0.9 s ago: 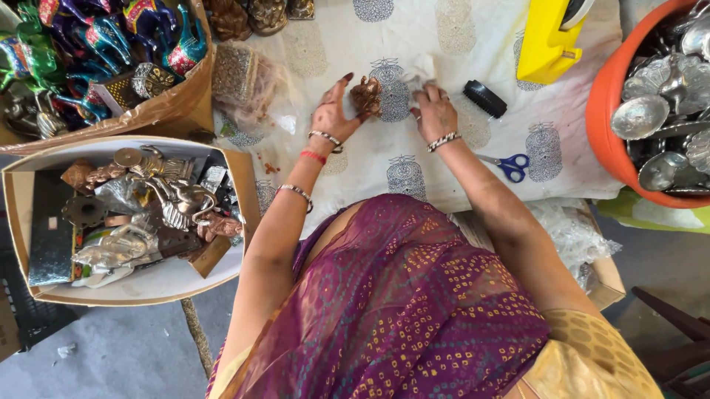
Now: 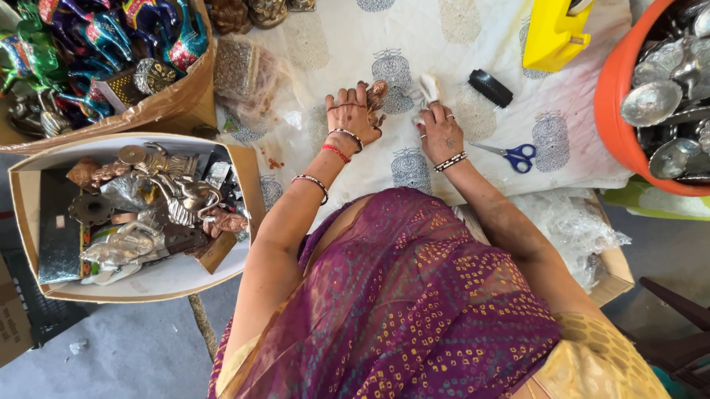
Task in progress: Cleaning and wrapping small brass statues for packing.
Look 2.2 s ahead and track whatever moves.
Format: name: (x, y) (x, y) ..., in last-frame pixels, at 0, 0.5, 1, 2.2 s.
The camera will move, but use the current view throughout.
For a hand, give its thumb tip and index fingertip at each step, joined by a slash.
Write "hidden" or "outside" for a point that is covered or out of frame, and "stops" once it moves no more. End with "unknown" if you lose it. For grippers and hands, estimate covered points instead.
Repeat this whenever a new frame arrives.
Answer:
small copper-colored statue: (375, 102) (373, 108) (373, 101) (371, 118)
white cleaning cloth: (428, 90) (426, 92) (353, 96) (372, 93)
left hand: (376, 128)/(359, 83) (378, 128)/(363, 89) (369, 134)/(352, 113) (377, 136)/(356, 106)
right hand: (422, 128)/(421, 114) (425, 124)/(425, 112) (378, 125)/(361, 109) (389, 106)/(383, 104)

